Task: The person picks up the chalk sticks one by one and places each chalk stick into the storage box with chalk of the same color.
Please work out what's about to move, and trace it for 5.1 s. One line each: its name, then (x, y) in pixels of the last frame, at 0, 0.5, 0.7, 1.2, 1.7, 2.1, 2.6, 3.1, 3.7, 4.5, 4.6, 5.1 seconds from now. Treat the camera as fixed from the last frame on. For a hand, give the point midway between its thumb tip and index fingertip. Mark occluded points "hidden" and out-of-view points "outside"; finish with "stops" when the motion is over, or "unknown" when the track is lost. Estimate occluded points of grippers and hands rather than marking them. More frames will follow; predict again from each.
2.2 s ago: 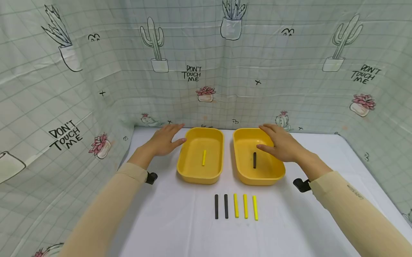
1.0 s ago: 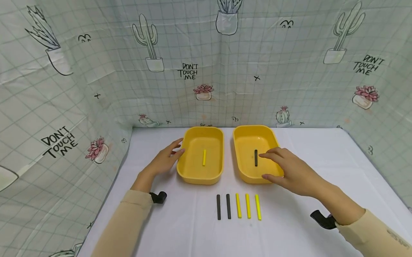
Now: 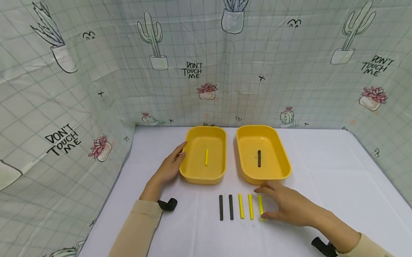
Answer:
yellow chalk stick: (261, 206) (261, 206) (261, 206) (260, 208) (258, 205) (255, 199) (248, 191) (238, 180) (229, 168) (222, 158) (221, 158) (216, 156)
right hand: (258, 203) (257, 207) (256, 208) (255, 208) (254, 204) (251, 199) (243, 192) (234, 181) (226, 168) (220, 157) (219, 157) (214, 154)

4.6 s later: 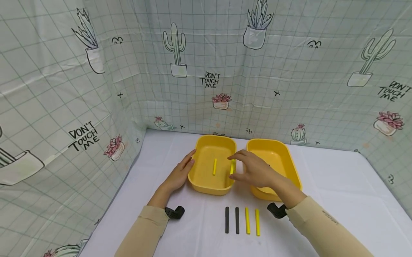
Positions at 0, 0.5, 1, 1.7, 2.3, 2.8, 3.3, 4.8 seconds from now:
yellow chalk stick: (232, 168) (227, 166) (222, 166) stops
right hand: (230, 167) (225, 163) (221, 164) (219, 166) (220, 166) (220, 166) (218, 166) (222, 163)

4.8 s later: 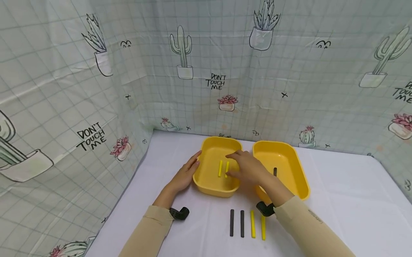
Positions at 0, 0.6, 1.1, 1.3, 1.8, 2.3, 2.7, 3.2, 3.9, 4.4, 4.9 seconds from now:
yellow chalk stick: (253, 224) (253, 224) (253, 224) (253, 224) (253, 224) (253, 224) (253, 224) (253, 224) (252, 223) (251, 221) (247, 216)
right hand: (227, 165) (233, 172) (240, 184) (243, 188) (247, 200) (247, 210) (246, 214) (247, 221) (244, 224) (244, 222) (241, 215)

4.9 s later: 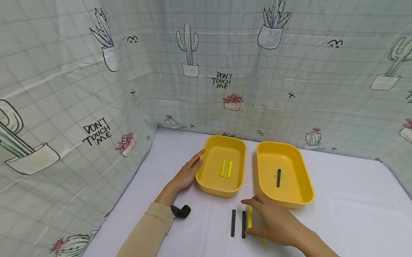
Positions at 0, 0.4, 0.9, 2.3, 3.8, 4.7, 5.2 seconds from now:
yellow chalk stick: (250, 217) (240, 207) (235, 195) (222, 169) (218, 166) stops
right hand: (244, 217) (235, 206) (230, 194) (220, 167) (216, 165) stops

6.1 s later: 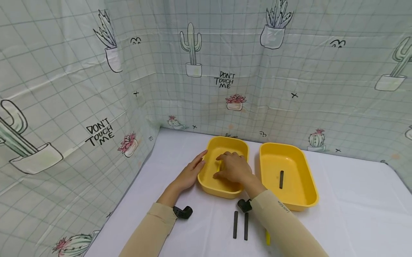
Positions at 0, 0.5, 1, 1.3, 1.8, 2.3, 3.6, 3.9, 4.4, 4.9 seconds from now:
right hand: (216, 166) (220, 161) (222, 162) (225, 166) (229, 178) (237, 191) (240, 220) (240, 222) (239, 224) (240, 226)

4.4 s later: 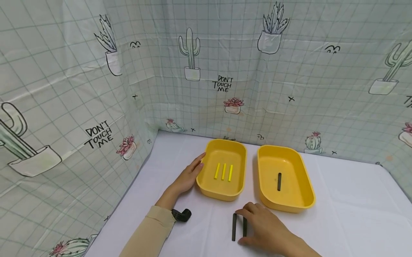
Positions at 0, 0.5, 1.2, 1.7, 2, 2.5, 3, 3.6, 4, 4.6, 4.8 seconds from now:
black chalk stick: (245, 227) (244, 228) (246, 221) (247, 212) (247, 206) (254, 199) (262, 191) (272, 183) (279, 180) (286, 179) (286, 181)
right hand: (237, 226) (238, 228) (240, 219) (243, 210) (243, 205) (250, 198) (259, 192) (270, 183) (275, 179) (282, 179) (282, 181)

